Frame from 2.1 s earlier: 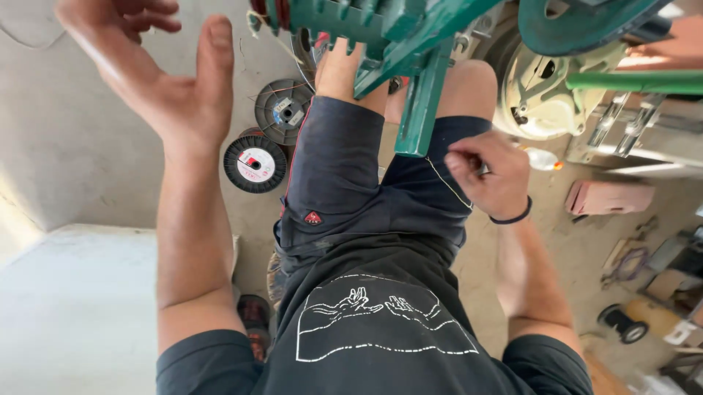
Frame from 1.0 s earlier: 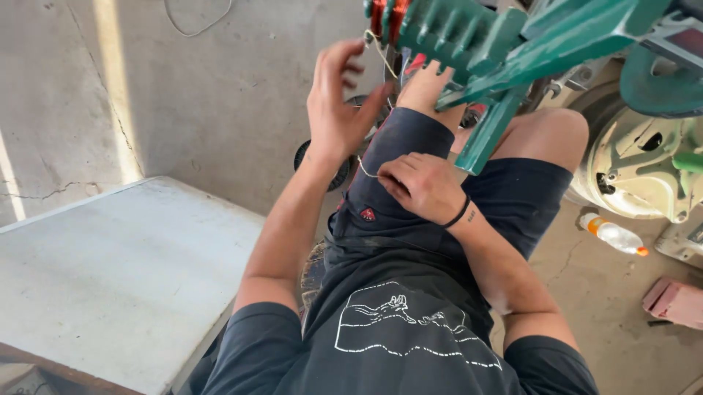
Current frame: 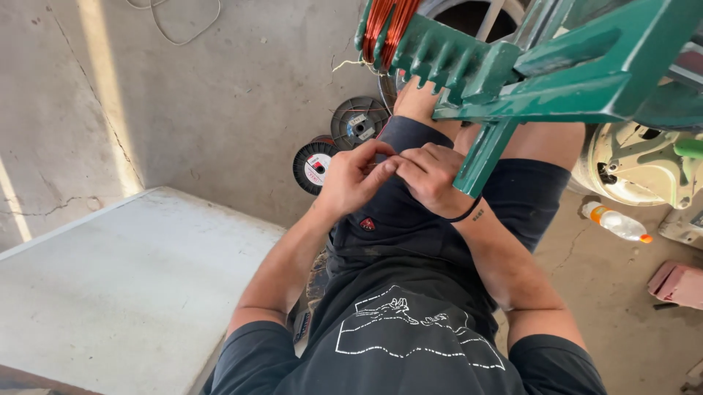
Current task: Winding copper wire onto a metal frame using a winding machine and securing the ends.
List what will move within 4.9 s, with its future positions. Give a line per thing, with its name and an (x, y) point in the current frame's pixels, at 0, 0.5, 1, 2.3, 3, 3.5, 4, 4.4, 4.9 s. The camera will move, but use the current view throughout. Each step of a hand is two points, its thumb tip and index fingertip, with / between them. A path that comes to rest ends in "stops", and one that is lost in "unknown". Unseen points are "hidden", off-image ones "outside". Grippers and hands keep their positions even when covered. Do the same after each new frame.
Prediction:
short pale tie string: (390, 160) (365, 96) (372, 69) (360, 75) (386, 91) (370, 176) (360, 77) (370, 72) (383, 73)
left hand: (393, 166)/(395, 157) (358, 121)/(359, 116) (370, 75)/(367, 78) (355, 85)/(385, 72) (349, 112)/(346, 100) (386, 188)/(399, 156) (356, 85)/(354, 86) (373, 83)/(371, 79) (370, 73)/(365, 81)
right hand: (394, 158)/(395, 163) (407, 173)/(407, 168) (394, 190)/(394, 189) (369, 82)/(376, 81) (406, 116)/(414, 117) (377, 190)/(381, 173) (379, 222)/(384, 213) (377, 185)/(392, 144) (373, 114)/(392, 61)

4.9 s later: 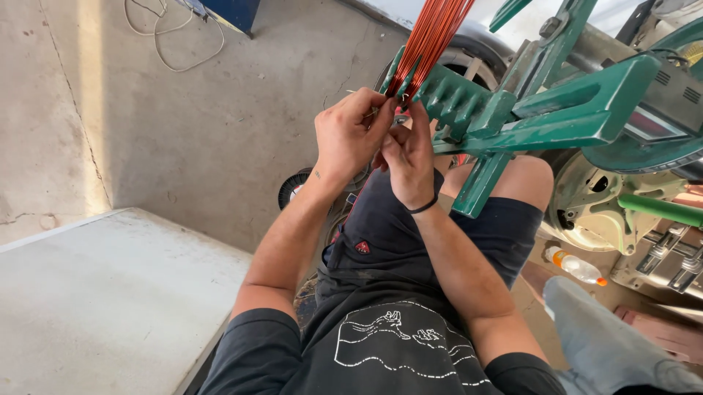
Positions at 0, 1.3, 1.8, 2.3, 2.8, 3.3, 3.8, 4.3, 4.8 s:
short pale tie string: (400, 103) (395, 108) (391, 107) (396, 133) (393, 133) (400, 127) (393, 114) (384, 109) (395, 124)
left hand: (391, 101)/(386, 108) (379, 93)/(368, 105) (378, 107)/(373, 114) (385, 135)/(377, 135) (386, 132)/(389, 130) (389, 127)/(400, 129) (384, 124)/(397, 127) (372, 145)/(390, 135) (383, 129)/(393, 132)
right hand: (387, 137)/(406, 95) (398, 131)/(394, 136) (416, 106)/(394, 115) (413, 138)/(409, 127) (403, 143)/(395, 126) (402, 141)/(400, 128) (398, 121)/(401, 114) (390, 116)/(390, 108) (391, 127)/(397, 128)

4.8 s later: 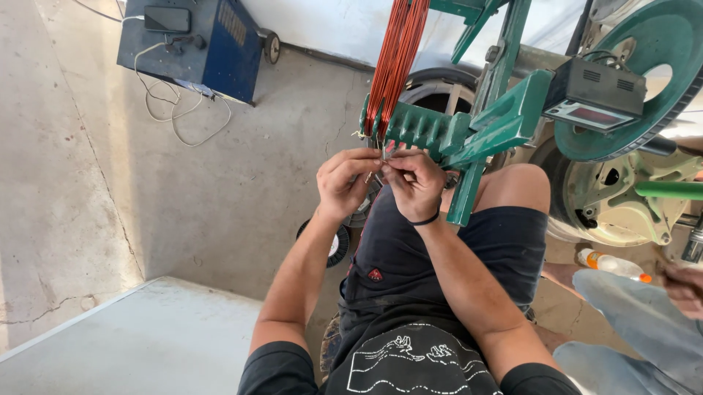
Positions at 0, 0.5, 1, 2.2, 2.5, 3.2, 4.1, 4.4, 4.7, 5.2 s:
short pale tie string: (383, 156) (387, 138) (390, 143) (381, 146) (379, 145) stops
left hand: (374, 162)/(382, 163) (360, 138)/(358, 140) (373, 153)/(385, 149) (369, 160)/(382, 162) (369, 161)/(379, 159) (371, 163)/(376, 162) (352, 145)/(349, 138) (389, 154)/(359, 123) (370, 145)/(369, 142) (378, 148)/(362, 130)
right hand: (380, 158)/(386, 158) (407, 152)/(413, 151) (408, 153)/(411, 151) (387, 148)/(388, 143) (379, 148)/(384, 143) (383, 145)/(376, 141) (397, 178)/(398, 173) (447, 214)/(444, 208) (446, 213)/(448, 206) (453, 215)/(450, 209)

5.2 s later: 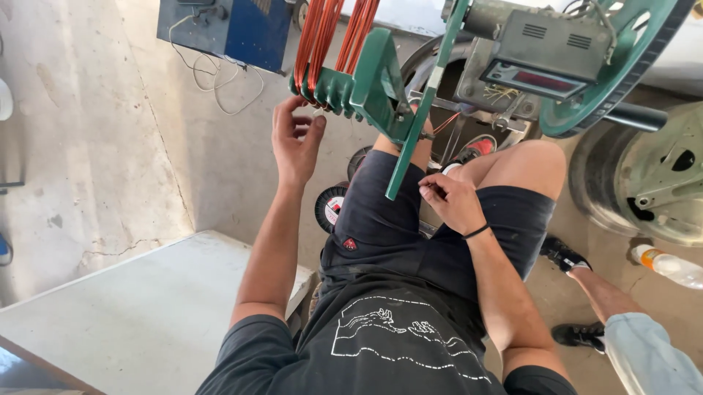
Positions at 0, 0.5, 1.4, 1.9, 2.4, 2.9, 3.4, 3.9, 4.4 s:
green winding frame with copper coils: (379, 71) (379, 71) (395, 83) (398, 81) (391, 81) (397, 81) (392, 81) (377, 74) (377, 74)
left hand: (320, 115)/(304, 97) (313, 117)/(316, 119) (309, 116)/(319, 129) (314, 125)/(323, 136) (331, 115)/(309, 112) (317, 121)/(297, 109) (322, 120)/(303, 108) (328, 115)/(317, 126) (318, 120)/(330, 135)
right hand: (422, 190)/(422, 184) (419, 192)/(419, 185) (419, 190)/(426, 191) (423, 191)/(431, 198) (416, 189)/(426, 194) (424, 190)/(434, 202) (423, 191)/(430, 201) (436, 186)/(435, 182) (599, 100)/(607, 90)

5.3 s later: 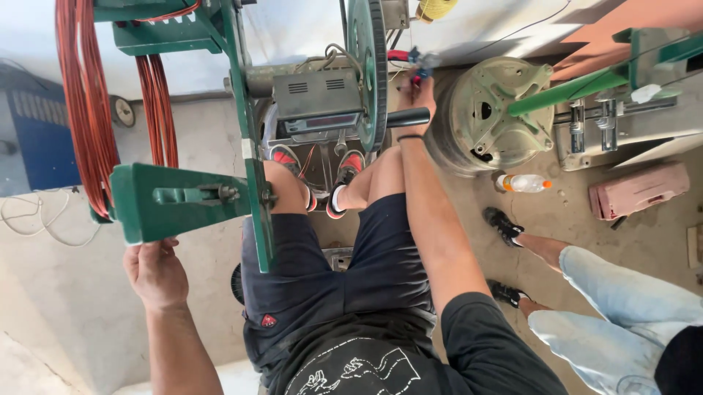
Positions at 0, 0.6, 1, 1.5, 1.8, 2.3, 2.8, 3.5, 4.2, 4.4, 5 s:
short pale tie string: hidden hidden (153, 226) (145, 229) (140, 232) (136, 233) (140, 228) (139, 232) (136, 230) hidden hidden
red and blue cutting pliers: (417, 68) (341, 250) (230, 242) (216, 211) (219, 203) (212, 206) (205, 219) (199, 209) (191, 222) (265, 264) (413, 239)
bunch of pale string offcuts: hidden hidden hidden hidden hidden hidden hidden hidden (137, 246) (216, 251) (328, 122)
left hand: (152, 239)/(160, 247) (156, 232)/(170, 230) (149, 233)/(170, 246) (144, 242)/(162, 256) (143, 244)/(159, 257) (136, 249)/(154, 262) (134, 247)/(153, 259) (129, 249)/(150, 263) (126, 257)/(145, 269) (213, 261)/(221, 262) (336, 138)/(317, 117)
right hand: (409, 80)/(410, 81) (342, 255)/(332, 238) (241, 270)/(224, 262) (221, 241)/(201, 225) (227, 236)/(213, 221) (218, 239)/(214, 234) (213, 238)/(202, 238) (198, 236)/(195, 230) (195, 237)/(190, 239) (271, 267)/(249, 253) (412, 245)/(406, 228)

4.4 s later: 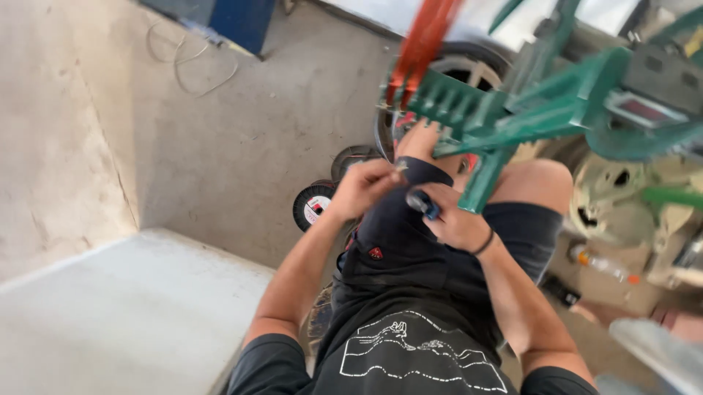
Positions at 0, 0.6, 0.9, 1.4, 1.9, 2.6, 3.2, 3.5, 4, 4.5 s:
green winding frame with copper coils: (500, 101) (500, 101) (500, 101) (489, 103) (508, 46) (499, 84) stops
red and blue cutting pliers: (422, 203) (553, 257) (560, 248) (556, 234) (553, 226) (557, 235) stops
bunch of pale string offcuts: (399, 168) (544, 106) (538, 103) (538, 103) (538, 103) hidden hidden hidden hidden hidden
knotted pale tie strings: hidden hidden hidden hidden (407, 75) (407, 75) (391, 84) (403, 91) stops
left hand: (401, 176)/(403, 180) (547, 125)/(542, 96) (509, 155)/(524, 131) (474, 199)/(466, 148) (427, 173)/(449, 176) (476, 192)/(451, 130) (392, 79)/(391, 69) (401, 100)/(404, 98) (422, 92)/(410, 92) (401, 97)/(399, 99)
right hand: (422, 208)/(415, 186) (546, 261)/(553, 244) (552, 250)/(561, 230) (548, 236)/(556, 217) (544, 230)/(549, 214) (547, 237)/(549, 220) stops

